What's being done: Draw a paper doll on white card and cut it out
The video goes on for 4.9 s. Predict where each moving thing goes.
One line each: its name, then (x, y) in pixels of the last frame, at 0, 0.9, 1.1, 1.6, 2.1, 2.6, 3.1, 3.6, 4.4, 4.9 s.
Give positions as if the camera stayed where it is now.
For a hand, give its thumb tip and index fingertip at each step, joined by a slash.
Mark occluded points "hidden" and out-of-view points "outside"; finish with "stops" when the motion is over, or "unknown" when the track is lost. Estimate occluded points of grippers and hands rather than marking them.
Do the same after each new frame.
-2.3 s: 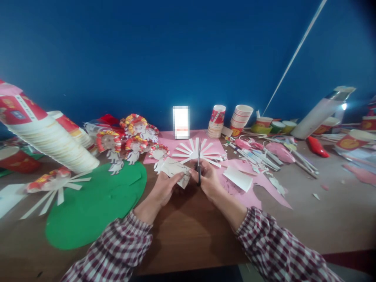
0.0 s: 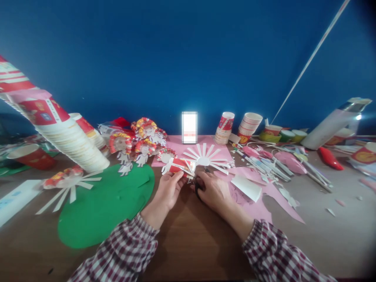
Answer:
white card with doll drawing and red back: (182, 167) (181, 168) (180, 168) (184, 168) (187, 173) (186, 169) (190, 172) (192, 169) (185, 176) (181, 171)
black-handled scissors: (196, 178) (195, 179) (195, 178) (208, 172) (209, 176) (204, 177) (207, 173) (210, 170) (202, 175) (201, 177)
left hand: (186, 171)/(183, 169) (185, 170)/(183, 169) (184, 170)/(182, 170) (186, 172)/(185, 168) (188, 170)/(186, 169) (188, 172)/(186, 169) (189, 172)/(189, 169) (178, 165)/(178, 171) (191, 173)/(189, 168) (186, 170)/(184, 166)
right hand: (194, 186)/(197, 177) (196, 185)/(199, 184) (195, 186)/(199, 185) (197, 176)/(200, 169) (207, 176)/(204, 166) (198, 181)/(198, 170) (197, 177)/(201, 170) (198, 176)/(203, 169) (195, 181)/(197, 172) (194, 184)/(196, 170)

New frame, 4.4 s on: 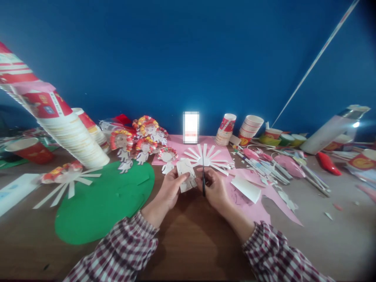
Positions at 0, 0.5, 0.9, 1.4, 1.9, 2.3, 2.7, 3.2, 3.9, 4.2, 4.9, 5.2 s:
white card with doll drawing and red back: (186, 175) (182, 170) (179, 168) stops
black-handled scissors: (203, 175) (202, 177) (200, 183) (199, 179) (195, 182) (194, 182) stops
left hand: (193, 172)/(190, 168) (187, 169)/(186, 165) (184, 168)/(183, 164) stops
right hand: (196, 180)/(198, 172) (195, 183)/(197, 169) (191, 191)/(193, 169) (193, 184)/(204, 185) (190, 187)/(191, 182) (188, 189)/(188, 184) (187, 190)/(188, 187) stops

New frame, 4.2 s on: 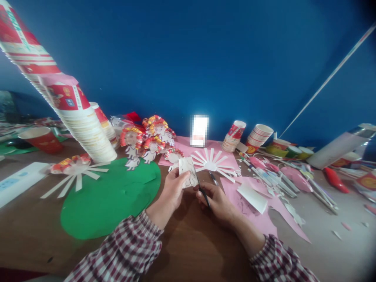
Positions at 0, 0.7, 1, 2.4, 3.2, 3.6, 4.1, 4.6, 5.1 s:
right hand: (196, 195)/(193, 191) (195, 195)/(194, 192) (194, 195)/(195, 193) (194, 193)/(193, 192) (196, 192)/(200, 198) (196, 193)/(200, 197) (195, 193)/(197, 194) (196, 194)/(196, 193) (196, 193)/(194, 190)

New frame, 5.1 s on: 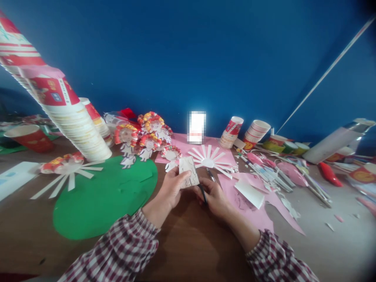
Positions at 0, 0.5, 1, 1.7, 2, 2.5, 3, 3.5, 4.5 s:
right hand: (193, 190)/(191, 187) (193, 191)/(192, 188) (193, 192)/(194, 190) (195, 190)/(196, 190) stops

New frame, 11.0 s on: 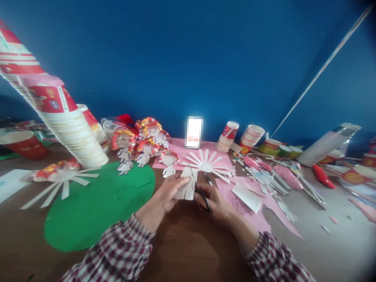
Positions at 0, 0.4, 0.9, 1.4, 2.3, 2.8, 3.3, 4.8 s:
white card with doll drawing and red back: (186, 184) (187, 184) (188, 185) (190, 185) (191, 187) (191, 187) (191, 186) (190, 199)
black-handled scissors: (198, 190) (199, 189) (200, 190) (201, 190) (203, 192) (202, 192) (203, 194) (211, 178)
left hand: (193, 178)/(192, 179) (192, 179)/(192, 180) (192, 179)/(193, 179) (193, 178)/(192, 178) (193, 176)/(192, 178) (193, 176)/(193, 178) (192, 176)/(191, 178) (199, 191)/(197, 182)
right hand: (192, 197)/(194, 198) (193, 196)/(194, 195) (194, 198)/(197, 199) (196, 198)/(198, 199) (196, 201)/(190, 194) (196, 202)/(191, 198) (195, 201)/(190, 198) (203, 182)/(203, 177)

